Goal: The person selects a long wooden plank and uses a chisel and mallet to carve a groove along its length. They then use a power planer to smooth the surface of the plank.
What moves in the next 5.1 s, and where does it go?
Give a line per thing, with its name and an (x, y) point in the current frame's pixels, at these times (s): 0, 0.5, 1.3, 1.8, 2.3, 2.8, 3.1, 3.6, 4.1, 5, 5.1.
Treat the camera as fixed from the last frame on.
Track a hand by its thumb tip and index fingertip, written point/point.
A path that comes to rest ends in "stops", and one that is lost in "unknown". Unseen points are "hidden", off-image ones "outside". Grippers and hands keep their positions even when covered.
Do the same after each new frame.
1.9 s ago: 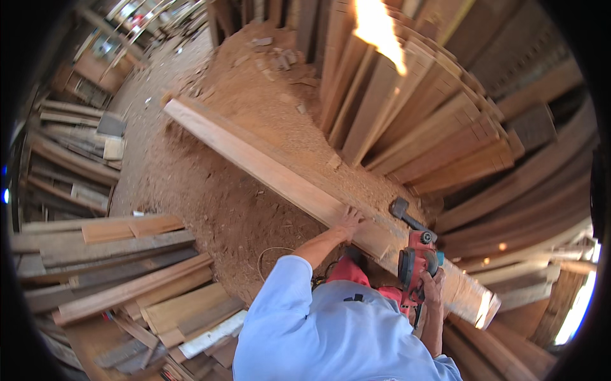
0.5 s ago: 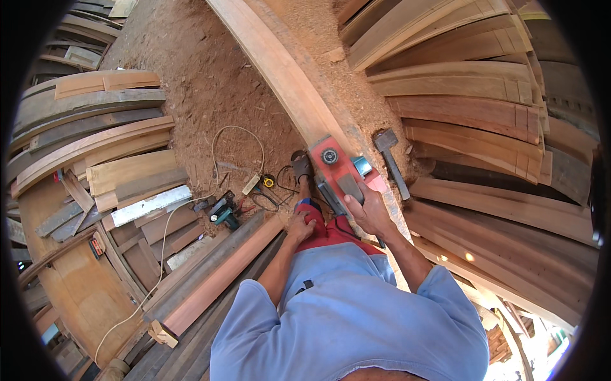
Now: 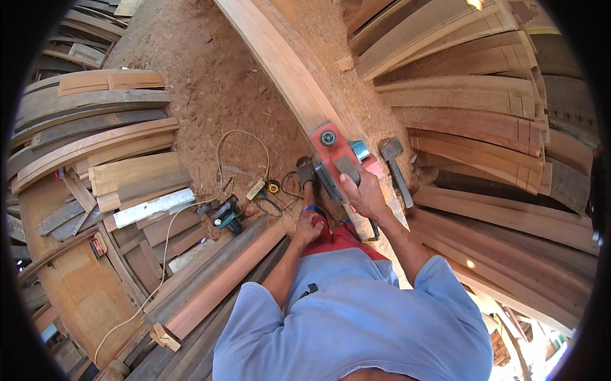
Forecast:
red power planer: (337, 158) (324, 137) (305, 107) (293, 90) (289, 80) (277, 65) (270, 54) (257, 37) (249, 26) (232, 5) (231, 3)
black power cord with yellow tape: (349, 231) (350, 222) (349, 208) (350, 197) (343, 184) (339, 181) (325, 173) (309, 148) (309, 127) (286, 90) (283, 89)
left hand: (320, 223)/(314, 214) (318, 219)/(312, 212) (350, 224)/(343, 207) (350, 231)/(342, 214) (348, 207)/(332, 188) (337, 206)/(333, 206) (316, 194)/(313, 195) (293, 173)/(292, 173) (308, 153)/(302, 157) (294, 93)/(292, 107) (294, 90)/(290, 100)
right hand: (342, 176)/(350, 175) (327, 151)/(336, 152) (306, 115)/(317, 122) (294, 91)/(305, 101) (287, 79)/(300, 92) (274, 63)/(288, 75) (264, 49)/(282, 63) (251, 33)/(270, 48) (241, 22)/(260, 37) (225, 0)/(243, 15) outside/(242, 13)

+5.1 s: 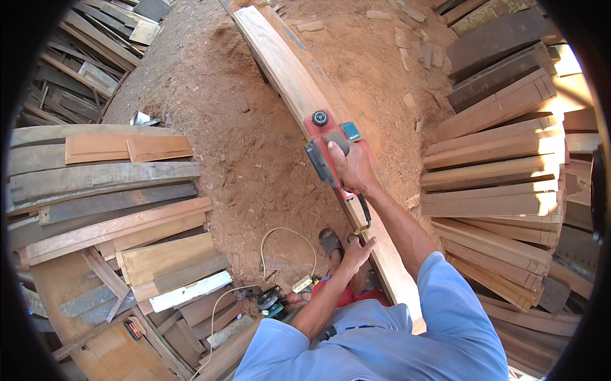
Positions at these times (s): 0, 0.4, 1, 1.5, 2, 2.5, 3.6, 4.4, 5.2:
red power planer: (330, 144) (317, 123) (305, 101) (291, 78) (274, 59) (269, 47) (248, 18) (242, 6) (408, 200)
black power cord with yellow tape: (360, 231) (349, 208) (349, 195) (338, 179) (321, 157) (308, 140) (283, 94) (274, 72) (334, 213)
left hand: (374, 240)/(365, 243) (366, 218)/(360, 214) (370, 223)/(343, 210) (371, 228)/(346, 215) (334, 167)/(325, 171) (330, 158)/(311, 155) (302, 101)/(290, 102) (304, 103)/(282, 98) (294, 149)/(316, 124)
right hand: (330, 146)/(338, 155) (314, 120)/(328, 134) (301, 95)/(315, 111) (285, 70)/(301, 88) (266, 50)/(282, 69) (261, 40)/(276, 58) (242, 13)/(256, 27) outside/(247, 7) (437, 213)/(426, 210)

